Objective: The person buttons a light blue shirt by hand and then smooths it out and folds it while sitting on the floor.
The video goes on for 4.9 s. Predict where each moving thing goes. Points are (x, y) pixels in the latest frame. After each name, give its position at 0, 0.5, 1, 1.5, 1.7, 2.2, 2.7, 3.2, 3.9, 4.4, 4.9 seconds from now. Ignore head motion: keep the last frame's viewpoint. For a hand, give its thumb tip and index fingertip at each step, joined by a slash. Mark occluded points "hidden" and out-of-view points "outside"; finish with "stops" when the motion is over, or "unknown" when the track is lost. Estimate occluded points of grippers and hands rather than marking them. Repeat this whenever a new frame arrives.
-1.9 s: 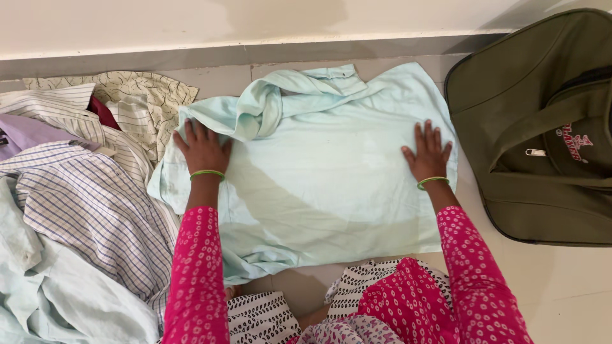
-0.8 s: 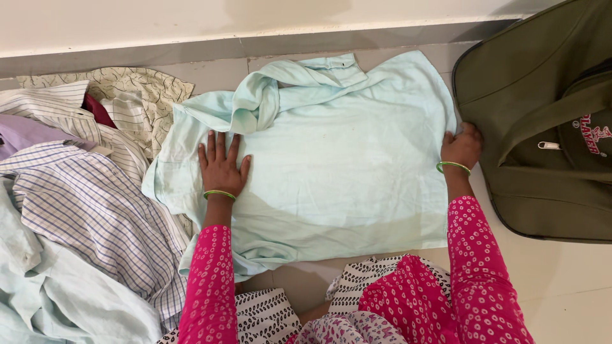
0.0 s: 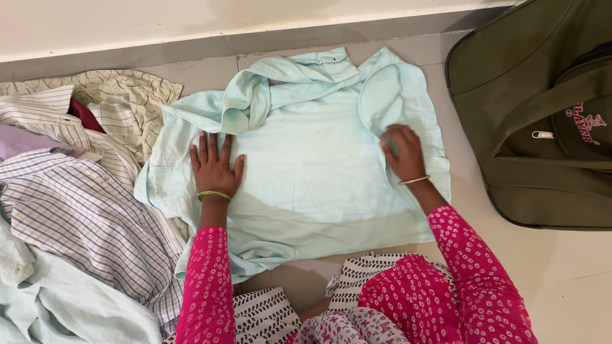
light blue shirt with dark cuff buttons: (304, 162) (304, 160) (303, 160) (302, 161) (303, 161) (303, 161) (307, 161) (301, 162) (300, 150) (300, 156) (306, 164)
left hand: (242, 156)/(227, 134) (243, 155)/(230, 132) (244, 155)/(229, 133) (243, 155)/(229, 132) (244, 155)/(230, 133) (244, 154)/(230, 133) (244, 157)/(230, 133) (230, 135)/(201, 111) (240, 94)/(241, 86) (204, 137)/(195, 112) (292, 217)/(296, 190)
right hand: (384, 144)/(385, 137) (443, 147)/(453, 148) (442, 141)/(448, 139) (414, 153)/(427, 161) (424, 159)/(430, 145) (471, 148)/(474, 122) (400, 154)/(410, 124) (350, 126)/(352, 97) (388, 87)/(405, 55) (394, 117)/(412, 91) (342, 208)/(337, 173)

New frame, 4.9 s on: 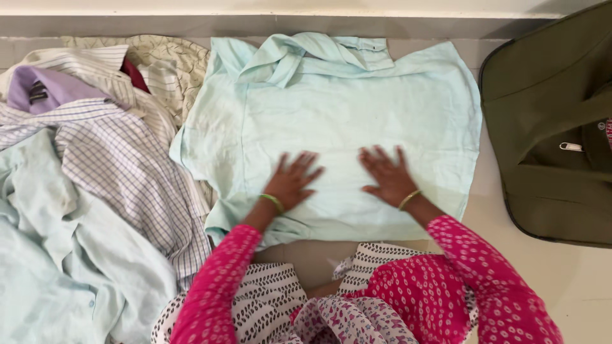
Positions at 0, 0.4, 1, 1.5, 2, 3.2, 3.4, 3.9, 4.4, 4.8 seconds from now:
light blue shirt with dark cuff buttons: (333, 141) (330, 143) (332, 143) (330, 147) (334, 150) (332, 147) (330, 146) (329, 141) (330, 133) (326, 120)
left hand: (313, 191)/(320, 166) (244, 186)/(245, 163) (251, 225)/(230, 197) (252, 249)/(235, 228) (258, 228)/(255, 212) (240, 218)/(226, 185) (227, 207)/(213, 187) (209, 192)/(182, 171) (226, 151)/(162, 122) (258, 182)/(237, 172)
right hand: (362, 189)/(362, 154) (425, 193)/(439, 168) (442, 225)/(457, 194) (421, 255)/(420, 226) outside (434, 235)/(429, 225) (429, 235)/(431, 221) (442, 221)/(442, 215) (466, 161)/(470, 155) (446, 175)/(457, 154)

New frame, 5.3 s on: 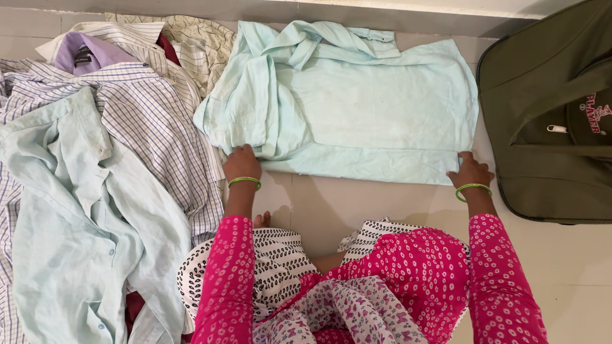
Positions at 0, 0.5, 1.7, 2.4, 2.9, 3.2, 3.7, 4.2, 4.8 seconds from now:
left hand: (253, 157)/(246, 153) (242, 137)/(239, 120) (217, 141)/(218, 133) (270, 154)/(248, 143) (271, 151)/(262, 152) (253, 135)/(250, 138) (253, 125)/(239, 119) (252, 162)/(246, 156) (244, 151)/(247, 133)
right hand: (448, 174)/(462, 155) (457, 160)/(468, 156) (461, 161)/(470, 155) (452, 164)/(462, 151) (447, 164)/(452, 159) (455, 163)/(459, 159) (461, 158)/(458, 147) (458, 171)/(459, 162) (464, 173)/(463, 164)

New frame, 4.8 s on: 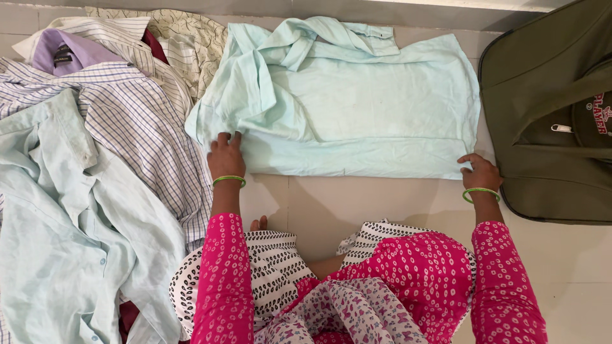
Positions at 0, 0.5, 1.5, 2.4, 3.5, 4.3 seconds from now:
left hand: (235, 151)/(238, 132) (244, 161)/(219, 132) (240, 137)/(239, 124) (239, 182)/(239, 150) (229, 169)/(232, 146) (212, 92)/(202, 79)
right hand: (461, 170)/(461, 160) (462, 173)/(460, 165) (443, 155)/(445, 151) (426, 171)/(442, 144) (433, 174)/(449, 150) (419, 170)/(423, 148)

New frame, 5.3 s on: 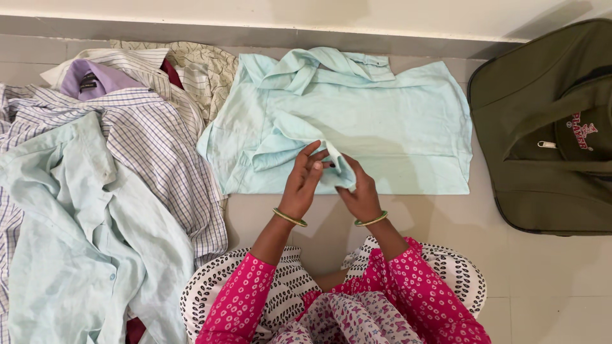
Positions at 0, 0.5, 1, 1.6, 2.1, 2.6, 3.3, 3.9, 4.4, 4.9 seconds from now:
left hand: (320, 165)/(320, 142) (330, 174)/(328, 163) (336, 177)/(333, 173) (325, 174)/(315, 161) (328, 175)/(316, 156) (329, 176)/(318, 156) (331, 177)/(320, 156) (333, 181)/(325, 157) stops
right hand: (337, 184)/(343, 154) (346, 172)/(344, 158) (350, 166)/(351, 156) (341, 173)/(341, 162) (342, 173)/(345, 167) (340, 174)/(342, 168) (339, 176)/(340, 171) (339, 178)/(339, 174) (341, 177)/(341, 175) (339, 180)/(336, 173)

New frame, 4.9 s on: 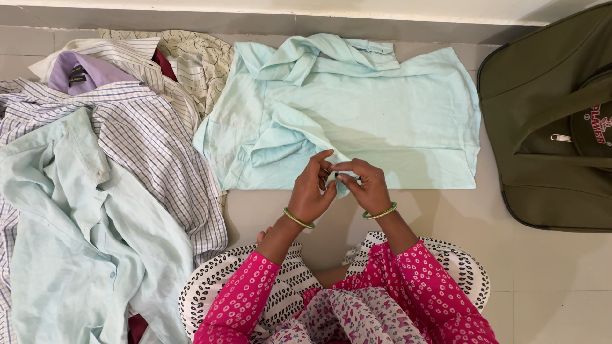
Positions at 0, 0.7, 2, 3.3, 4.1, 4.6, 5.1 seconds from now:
left hand: (335, 183)/(330, 152) (328, 172)/(330, 162) (325, 172)/(323, 162) (262, 165)/(250, 155) (253, 174)/(244, 161) (273, 156)/(271, 146) (274, 156)/(271, 154)
right hand: (341, 176)/(337, 169) (346, 178)/(342, 174) (357, 162)/(367, 142) (488, 138)/(495, 125) (462, 155)/(470, 137) (338, 137)/(337, 127) (320, 120)/(325, 122)

